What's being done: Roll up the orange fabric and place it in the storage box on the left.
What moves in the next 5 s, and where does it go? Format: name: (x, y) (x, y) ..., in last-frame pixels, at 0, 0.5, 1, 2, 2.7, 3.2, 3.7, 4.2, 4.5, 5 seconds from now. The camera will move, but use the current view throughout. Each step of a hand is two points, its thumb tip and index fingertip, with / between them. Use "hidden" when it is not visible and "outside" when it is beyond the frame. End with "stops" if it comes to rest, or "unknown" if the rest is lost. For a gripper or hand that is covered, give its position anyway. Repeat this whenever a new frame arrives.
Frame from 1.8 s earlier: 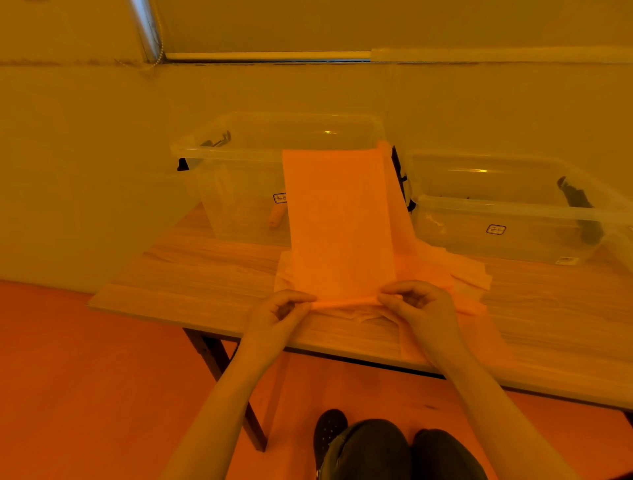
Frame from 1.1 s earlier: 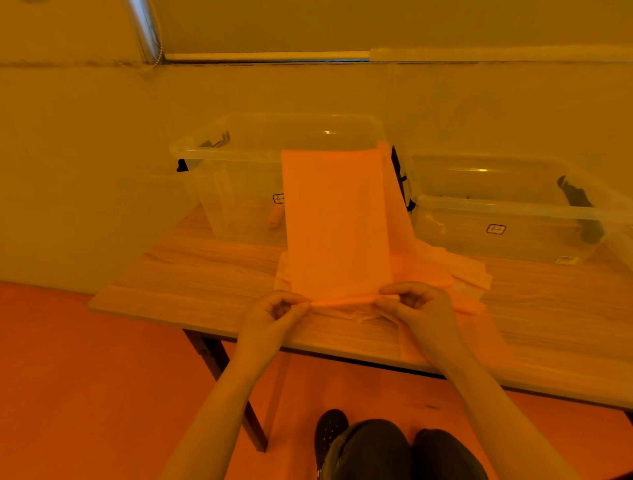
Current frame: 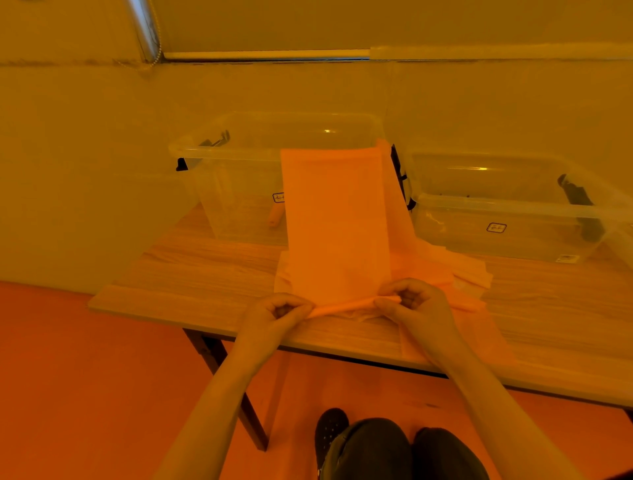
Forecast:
right hand: (375, 303)/(379, 295) (376, 301)/(379, 296) (376, 299)/(375, 293) (378, 300)/(379, 293) (377, 301)/(378, 292) (379, 298)/(380, 291) (377, 300)/(378, 296) (381, 296)/(391, 281) (393, 286)/(400, 274) (393, 286)/(397, 272)

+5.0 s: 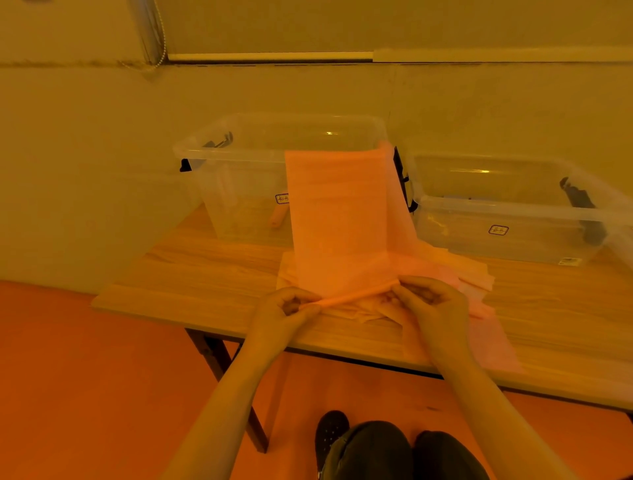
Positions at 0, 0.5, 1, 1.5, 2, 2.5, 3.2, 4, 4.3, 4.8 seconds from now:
right hand: (395, 288)/(399, 275) (381, 299)/(385, 297) (378, 301)/(377, 296) (377, 302)/(377, 294) (377, 304)/(376, 294) (377, 302)/(375, 297) (375, 306)/(376, 298) (373, 309)/(374, 299) stops

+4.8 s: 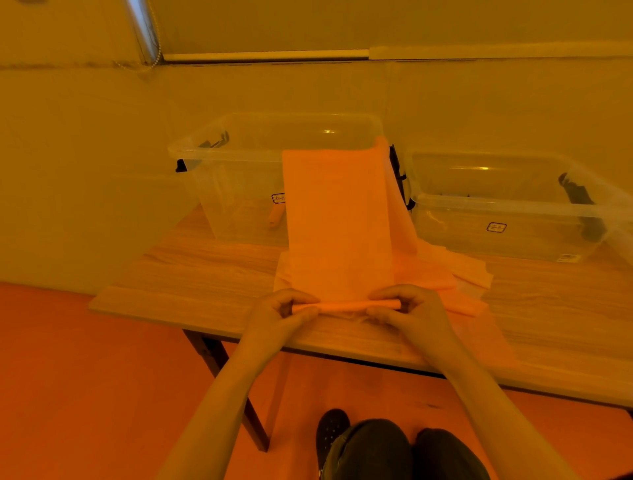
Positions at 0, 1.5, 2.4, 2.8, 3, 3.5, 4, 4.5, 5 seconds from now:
orange fabric strip: (340, 250) (340, 250) (341, 250) (340, 251) (345, 254) (354, 286) (351, 287) (351, 282) (374, 248)
left hand: (317, 307)/(319, 299) (317, 305)/(319, 299) (317, 306)/(320, 300) (316, 306)/(320, 300) (317, 306)/(320, 300) (319, 310)/(321, 300) (319, 310)/(319, 298) (314, 299)/(317, 287) (340, 256)/(342, 243)
right hand: (369, 309)/(369, 298) (369, 308)/(373, 296) (371, 306)/(374, 297) (370, 306)/(373, 297) (368, 304)/(373, 298) (370, 300)/(373, 298) (370, 299)/(372, 297) (373, 295)/(375, 288) (411, 253)/(410, 244)

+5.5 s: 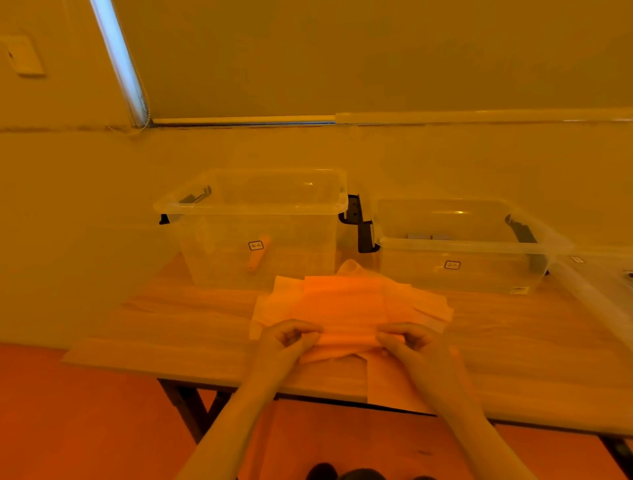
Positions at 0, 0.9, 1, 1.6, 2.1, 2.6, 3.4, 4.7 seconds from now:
left hand: (316, 335)/(320, 329) (315, 344)/(316, 329) (314, 339)/(315, 326) (313, 321)/(315, 310) (311, 323)/(313, 309) (314, 328)/(315, 318) (311, 325)/(311, 314) (314, 330)/(313, 314)
right hand: (380, 334)/(380, 328) (381, 339)/(384, 324) (381, 336)/(383, 325) (384, 320)/(386, 310) (383, 326)/(385, 313) (385, 327)/(385, 316) (383, 330)/(385, 315) (380, 335)/(382, 316)

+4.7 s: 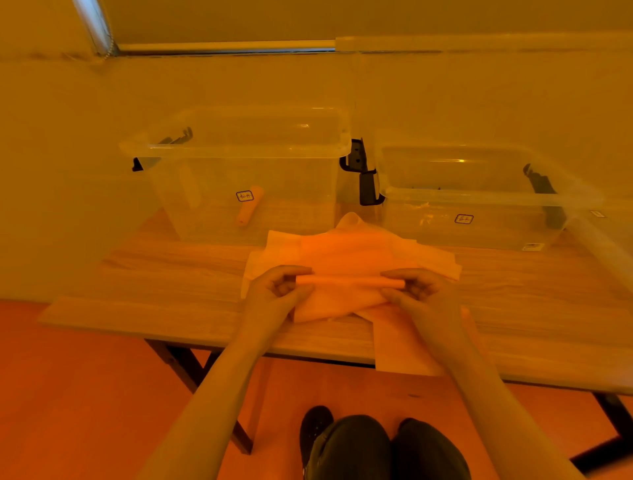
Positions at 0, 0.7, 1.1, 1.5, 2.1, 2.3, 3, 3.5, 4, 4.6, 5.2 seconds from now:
right hand: (383, 293)/(386, 272) (385, 290)/(391, 269) (385, 287)/(390, 270) (384, 288)/(391, 267) (384, 284)/(388, 266) (385, 286)/(390, 269) (391, 278)/(395, 265) (388, 282)/(392, 273) (385, 286)/(390, 271) (387, 285)/(392, 267) (391, 285)/(390, 265)

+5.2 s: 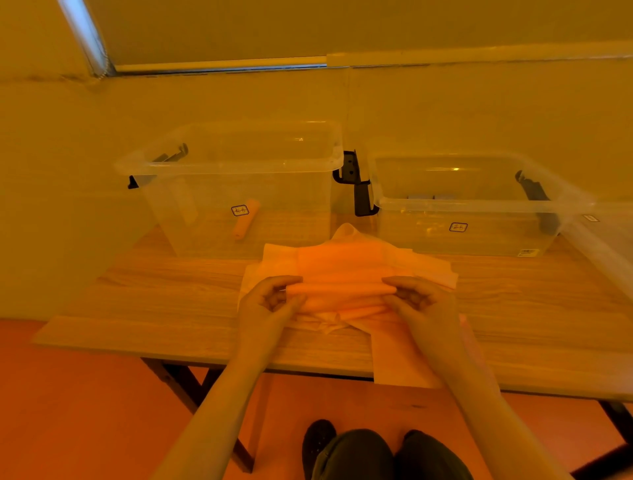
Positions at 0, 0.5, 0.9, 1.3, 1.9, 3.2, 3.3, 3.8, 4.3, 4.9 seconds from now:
orange fabric strip: (341, 289) (342, 288) (355, 260) (374, 237) (375, 232) (385, 246) (385, 245) (381, 247) stops
left hand: (302, 296)/(297, 276) (307, 296)/(302, 278) (314, 252)/(305, 234) (333, 214)/(322, 192) (324, 198)/(317, 186) (339, 216)/(337, 200) (339, 217)/(337, 201) (339, 218)/(338, 201) (339, 225)/(338, 208) (335, 226)/(338, 207)
right hand: (388, 296)/(386, 276) (392, 290)/(394, 273) (409, 245)/(419, 230) (431, 213)/(442, 195) (427, 203)/(432, 183) (430, 219)/(434, 203) (428, 219)/(434, 203) (421, 225)/(425, 208) (421, 222)/(419, 211) (417, 231)/(423, 210)

